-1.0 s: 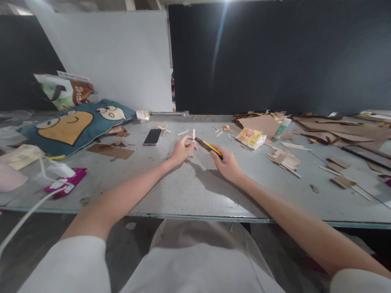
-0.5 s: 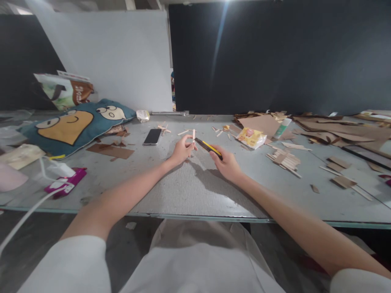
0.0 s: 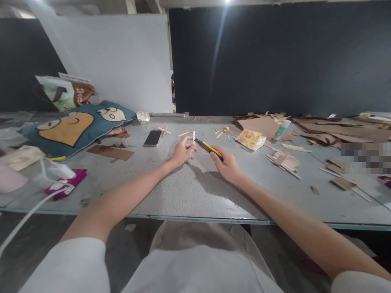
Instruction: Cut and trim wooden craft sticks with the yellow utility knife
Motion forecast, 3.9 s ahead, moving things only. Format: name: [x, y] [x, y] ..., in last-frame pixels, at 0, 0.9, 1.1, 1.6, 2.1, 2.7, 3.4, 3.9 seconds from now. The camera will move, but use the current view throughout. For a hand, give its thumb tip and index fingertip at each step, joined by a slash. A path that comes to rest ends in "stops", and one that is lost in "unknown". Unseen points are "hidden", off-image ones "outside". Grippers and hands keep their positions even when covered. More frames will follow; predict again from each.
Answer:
right hand: [211, 153]/[207, 149] [210, 153]/[207, 150] [210, 153]/[207, 150] [209, 152]/[205, 151] [209, 153]/[204, 151] [210, 151]/[205, 150] [211, 150]/[209, 152] [214, 147]/[217, 155]

